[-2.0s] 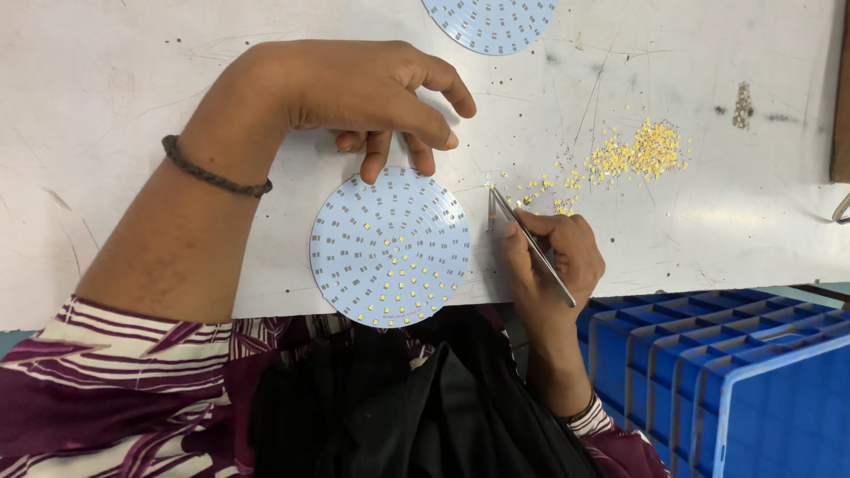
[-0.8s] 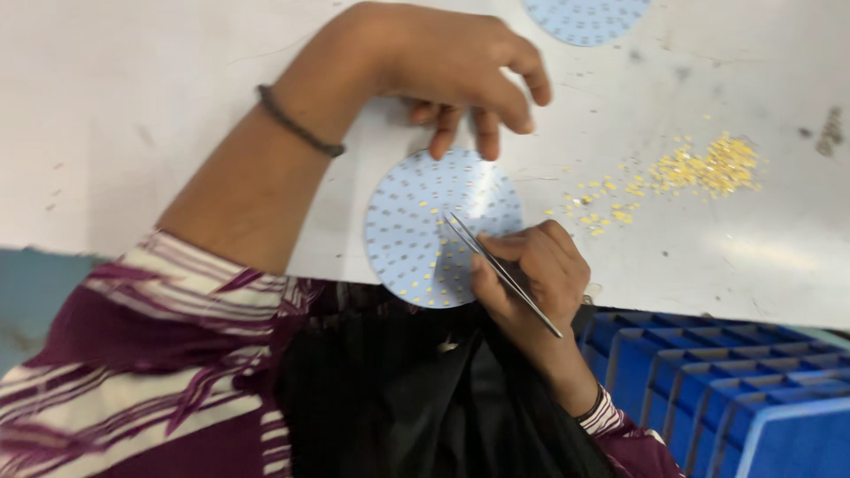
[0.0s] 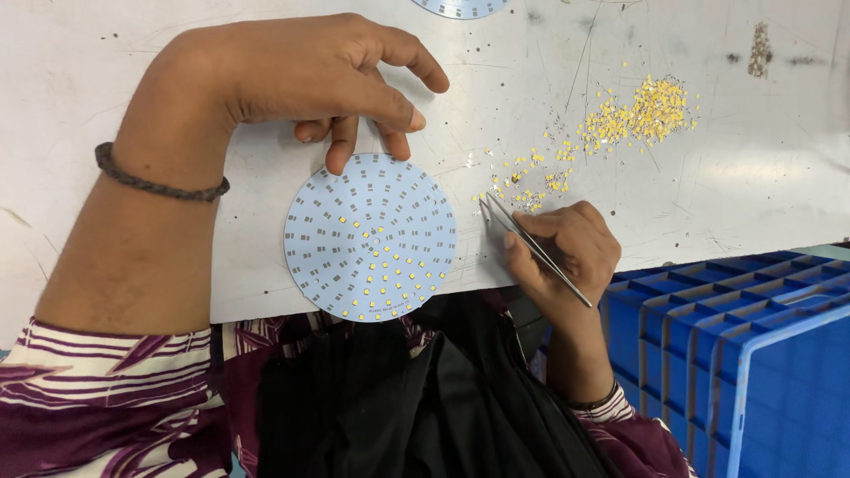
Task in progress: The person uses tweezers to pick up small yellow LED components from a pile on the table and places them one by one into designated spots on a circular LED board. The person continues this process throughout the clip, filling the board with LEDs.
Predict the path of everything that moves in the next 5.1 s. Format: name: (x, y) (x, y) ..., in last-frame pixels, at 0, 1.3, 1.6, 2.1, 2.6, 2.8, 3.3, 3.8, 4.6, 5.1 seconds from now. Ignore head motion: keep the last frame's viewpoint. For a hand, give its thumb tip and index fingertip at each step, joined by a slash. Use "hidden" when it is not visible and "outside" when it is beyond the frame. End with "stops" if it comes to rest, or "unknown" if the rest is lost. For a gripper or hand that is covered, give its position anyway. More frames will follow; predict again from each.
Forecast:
metal tweezers: (538, 250) (444, 268) (433, 256) (428, 257) (559, 256) (540, 248) (537, 248) (486, 263) (412, 262) (557, 255)
left hand: (408, 125)/(434, 85) (403, 126)/(424, 79) (397, 127)/(422, 86) (403, 129)/(424, 86) (401, 124)/(426, 88) (401, 132)/(427, 88) (399, 130)/(425, 85) (405, 134)/(432, 92) (392, 138)/(424, 93) (395, 134)/(430, 97)
right hand: (504, 229)/(523, 222) (407, 266)/(415, 247) (396, 261)/(400, 237) (393, 262)/(399, 240) (521, 237)/(539, 233) (504, 238)/(519, 223) (501, 240)/(517, 225) (449, 260)/(458, 239) (381, 265)/(384, 244) (535, 230)/(540, 226)

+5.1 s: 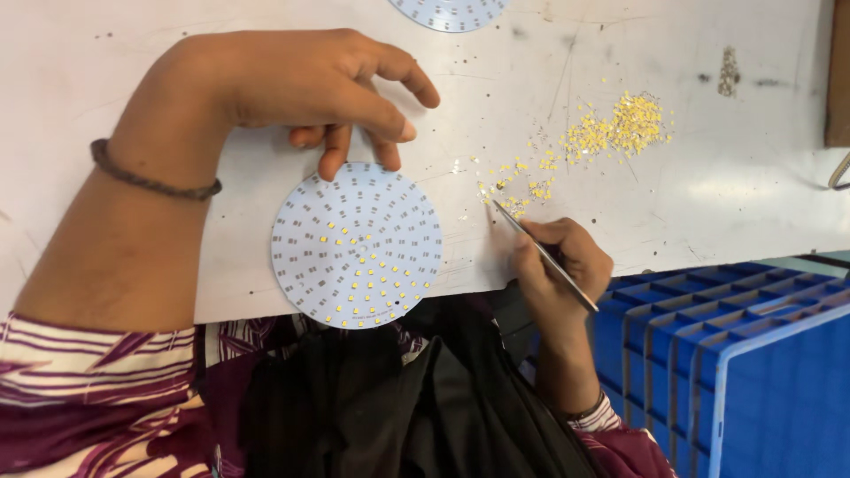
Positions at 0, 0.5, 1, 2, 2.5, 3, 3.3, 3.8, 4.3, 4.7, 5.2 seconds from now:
metal tweezers: (546, 255) (532, 246) (425, 281) (487, 254) (527, 239) (525, 243) (512, 254) (525, 241) (414, 274) (379, 265) (449, 264)
left hand: (393, 136)/(425, 102) (401, 143)/(429, 105) (393, 145)/(419, 108) (393, 149)/(415, 111) (402, 148)/(426, 115) (396, 150)/(424, 111) (405, 151)/(423, 112) (395, 149)/(421, 115) (391, 147)/(417, 106) (384, 149)/(410, 107) (394, 144)/(413, 109)
right hand: (524, 231)/(529, 228) (506, 223)/(518, 215) (392, 263)/(406, 256) (461, 232)/(473, 227) (501, 216)/(514, 209) (500, 220)/(513, 216) (489, 228)/(499, 228) (500, 214)/(513, 212) (387, 257)/(397, 247) (345, 252)/(362, 241) (411, 242)/(421, 232)

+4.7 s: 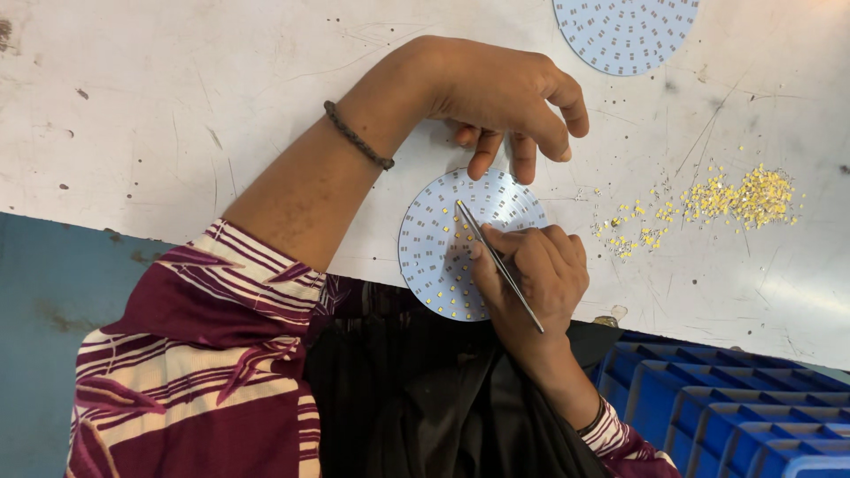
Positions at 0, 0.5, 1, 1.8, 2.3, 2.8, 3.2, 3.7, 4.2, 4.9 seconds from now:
metal tweezers: (501, 266) (565, 282) (626, 255) (628, 252) (612, 262) (488, 257) (488, 262) (653, 273) (640, 276) (637, 271)
left hand: (547, 160)/(566, 127) (560, 157)/(571, 129) (564, 158)/(577, 132) (559, 158)/(574, 131) (555, 155)/(572, 132) (549, 161)/(566, 127) (547, 158)/(568, 126) (565, 158)/(579, 133) (565, 159)/(577, 133) (555, 160)/(567, 133)
right hand: (471, 245)/(491, 240) (532, 252)/(546, 245) (605, 233)/(623, 231) (605, 227)/(624, 226) (590, 234)/(604, 230) (460, 243)/(476, 231) (460, 251)/(478, 238) (636, 245)/(647, 254) (617, 245)/(632, 245) (613, 244)/(630, 242)

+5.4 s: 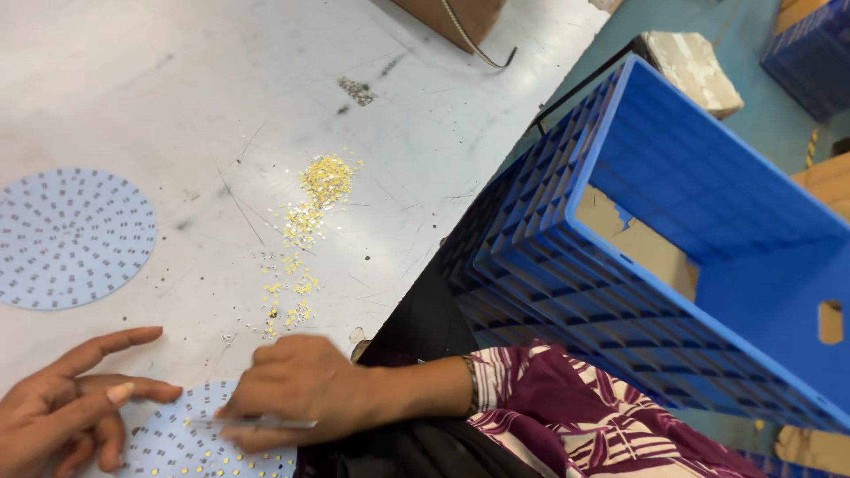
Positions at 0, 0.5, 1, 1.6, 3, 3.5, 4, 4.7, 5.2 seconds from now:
metal tweezers: (255, 424) (228, 469) (202, 462) (193, 472) (306, 300) (245, 407) (177, 473) (301, 292) (299, 287)
left hand: (121, 389)/(142, 339) (133, 396)/(159, 342) (92, 409)/(112, 346) (96, 414)/(117, 348) (102, 399)/(132, 341) (93, 415)/(122, 354) (89, 421)/(116, 354) (102, 402)/(133, 343) (107, 402)/(136, 341)
right hand: (235, 440)/(237, 416) outside/(210, 461) outside/(164, 469) outside/(157, 477) (275, 304)/(285, 291) (216, 416)/(214, 404) outside/(147, 475) (272, 291)/(279, 281) (268, 290)/(280, 278)

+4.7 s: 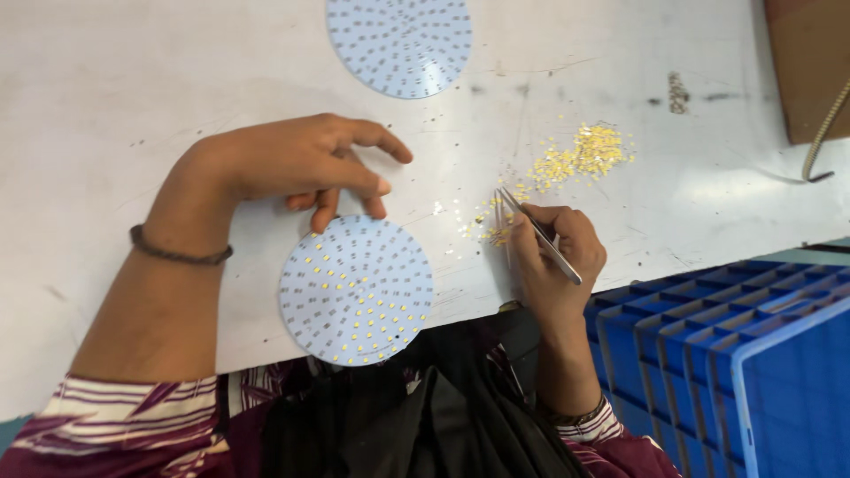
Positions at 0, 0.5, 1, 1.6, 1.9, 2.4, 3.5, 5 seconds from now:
metal tweezers: (539, 236) (537, 230) (527, 232) (413, 288) (353, 285) (379, 285) (531, 241) (348, 294)
left hand: (386, 192)/(406, 160) (389, 195)/(409, 161) (388, 195)/(406, 160) (369, 197)/(391, 161) (366, 199)/(390, 161) (360, 196)/(387, 158) (385, 192)/(407, 158) (365, 197)/(389, 157)
right hand: (519, 214)/(528, 212) (513, 209)/(528, 208) (501, 211)/(515, 216) (387, 275)/(395, 267) (320, 280)/(333, 268) (350, 276)/(359, 263) (505, 226)/(517, 217) (318, 293)/(325, 276)

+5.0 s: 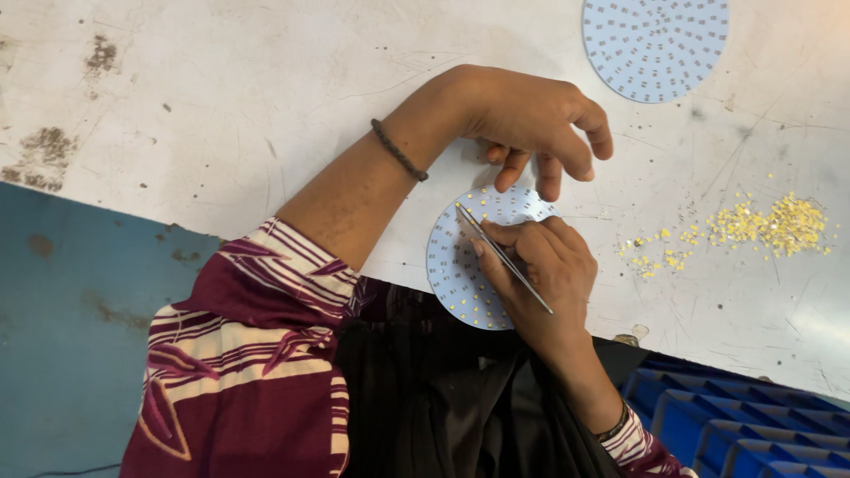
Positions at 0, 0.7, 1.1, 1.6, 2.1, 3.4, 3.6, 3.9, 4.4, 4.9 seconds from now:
metal tweezers: (505, 258) (721, 312) (713, 300) (689, 306) (548, 255) (720, 318) (704, 313) (697, 304) (641, 297) (508, 257)
left hand: (571, 176)/(592, 150) (595, 182)/(612, 161) (599, 189)/(609, 158) (577, 177)/(605, 154) (576, 175)/(595, 150) (577, 185)/(597, 159) (587, 184)/(604, 161) (591, 185)/(605, 161) (569, 179)/(591, 153) (567, 175)/(590, 150)
right hand: (476, 244)/(492, 233) (706, 284)/(713, 283) (689, 274)/(706, 268) (655, 270)/(669, 270) (509, 250)/(520, 231) (692, 284)/(700, 285) (684, 286)/(691, 283) (664, 276)/(685, 273) (609, 273)/(620, 264) (477, 249)/(490, 235)

